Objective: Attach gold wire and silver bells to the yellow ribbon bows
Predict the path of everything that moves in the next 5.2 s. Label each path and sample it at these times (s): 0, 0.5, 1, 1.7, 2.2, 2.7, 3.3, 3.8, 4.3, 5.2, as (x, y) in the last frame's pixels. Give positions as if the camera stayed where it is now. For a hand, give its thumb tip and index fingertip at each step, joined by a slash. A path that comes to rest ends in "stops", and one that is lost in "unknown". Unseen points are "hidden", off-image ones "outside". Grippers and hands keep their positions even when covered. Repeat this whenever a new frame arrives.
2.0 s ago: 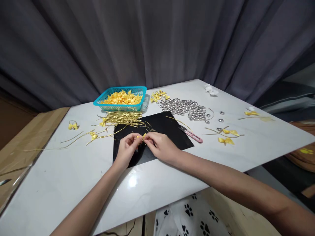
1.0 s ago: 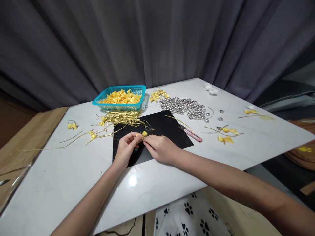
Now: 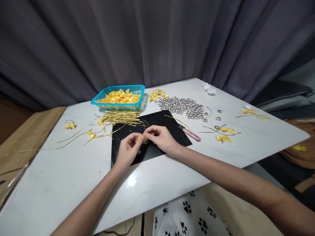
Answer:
yellow ribbon bow with silver bell: (142, 138) (144, 139) (144, 140) (151, 143) (152, 142) (152, 145) (151, 141) (151, 142) (150, 140) (148, 141)
gold wire: (145, 142) (148, 133) (152, 128) (159, 127) (159, 129) (159, 128) (157, 141) (152, 150) (152, 144) (151, 134)
left hand: (145, 137)/(144, 139) (145, 139)/(145, 141) (144, 140)/(145, 143) (151, 142)/(150, 146) (152, 143)/(151, 144) (153, 143)/(152, 145) (151, 142)/(150, 140) (151, 140)/(150, 138) (151, 140)/(148, 139) (146, 138)/(143, 144)
right hand: (143, 134)/(145, 136) (149, 121)/(151, 125) (158, 112)/(159, 116) (167, 106)/(168, 108) (168, 107)/(168, 109) (170, 105)/(169, 109) (149, 131)/(150, 130) (151, 138)/(154, 141) (151, 142)/(150, 142) (154, 133)/(155, 136)

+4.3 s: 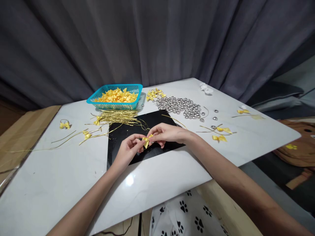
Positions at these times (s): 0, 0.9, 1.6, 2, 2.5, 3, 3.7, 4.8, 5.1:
yellow ribbon bow with silver bell: (147, 140) (145, 141) (141, 136) (142, 142) (142, 136) (143, 135) (143, 136) (145, 137) (145, 138)
gold wire: (149, 144) (148, 134) (148, 129) (148, 135) (147, 144) (145, 144) (150, 143) (146, 146) (145, 147)
left hand: (148, 140)/(145, 139) (142, 138)/(140, 144) (139, 135)/(137, 142) (145, 141)/(144, 142) (143, 137)/(139, 134) (143, 136)/(141, 139) (143, 138)/(139, 137) (144, 135)/(142, 139) (144, 136)/(141, 141)
right hand: (148, 142)/(147, 142) (151, 133)/(152, 136) (154, 126)/(154, 128) (137, 138)/(139, 138) (145, 136)/(144, 132) (146, 134)/(145, 131) (144, 136)/(146, 131) (144, 132)/(144, 129) (144, 134)/(144, 138)

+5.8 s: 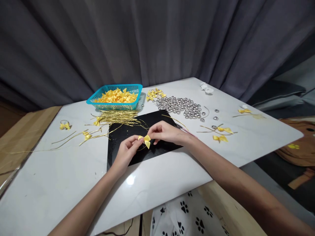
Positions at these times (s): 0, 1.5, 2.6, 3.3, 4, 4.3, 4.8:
yellow ribbon bow with silver bell: (146, 140) (144, 139) (140, 134) (144, 134) (144, 133) (143, 143) (142, 138)
gold wire: (142, 149) (154, 128) (146, 145) (148, 143) (150, 147) (148, 151) (146, 148)
left hand: (145, 138)/(145, 142) (141, 137)/(140, 148) (135, 137)/(137, 132) (129, 129)/(128, 140) (141, 138)/(144, 147) (141, 139)/(142, 148) (138, 138)/(139, 148)
right hand: (147, 137)/(147, 140) (161, 121)/(164, 126) (141, 129)/(146, 139) (145, 129)/(150, 138) (143, 127)/(152, 137) (139, 137)/(148, 145) (140, 140)/(146, 144)

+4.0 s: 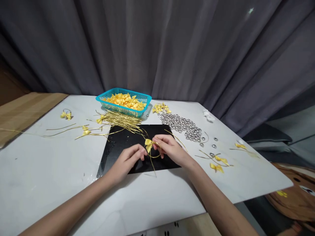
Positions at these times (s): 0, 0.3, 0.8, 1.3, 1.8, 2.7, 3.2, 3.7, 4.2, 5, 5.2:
yellow ribbon bow with silver bell: (149, 144) (145, 153) (146, 149) (145, 150) (145, 147) (142, 145) (145, 149) (145, 149) (145, 150) (144, 148) (143, 148)
gold wire: (152, 159) (149, 163) (148, 160) (147, 160) (143, 161) (159, 146) (158, 149) (158, 147) (160, 145) (150, 159) (144, 163)
left hand: (145, 148)/(145, 158) (145, 149)/(143, 158) (142, 148)/(140, 158) (142, 148)/(140, 158) (142, 147)/(139, 157) (138, 144)/(135, 155) (141, 147)/(138, 158) stops
right hand: (151, 138)/(156, 149) (144, 147)/(150, 157) (145, 150)/(148, 156) (146, 149)/(149, 158) (146, 145)/(151, 145) (174, 146)/(168, 143) (178, 138)/(171, 139) (175, 132)/(174, 135) (182, 133)/(183, 131) (156, 144)/(157, 146) (145, 153)/(148, 152)

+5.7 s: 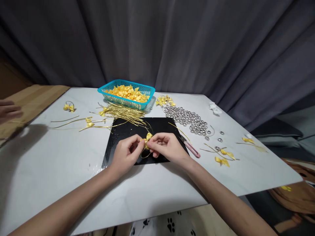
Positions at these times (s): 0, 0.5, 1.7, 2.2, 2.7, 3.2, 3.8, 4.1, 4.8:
gold wire: (145, 156) (147, 154) (148, 151) stops
right hand: (143, 147)/(150, 146) (148, 144)/(153, 145) (152, 141)/(149, 138) (148, 143)/(148, 143) (150, 144)/(148, 147) (150, 144)/(149, 146) (152, 143)/(148, 146) (152, 143)/(150, 147) (150, 143)/(147, 147)

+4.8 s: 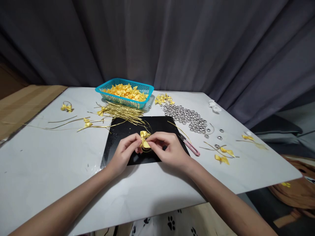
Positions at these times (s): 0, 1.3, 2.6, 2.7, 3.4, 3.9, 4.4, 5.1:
gold wire: (147, 151) (143, 150) (146, 132) (146, 132) (147, 133) stops

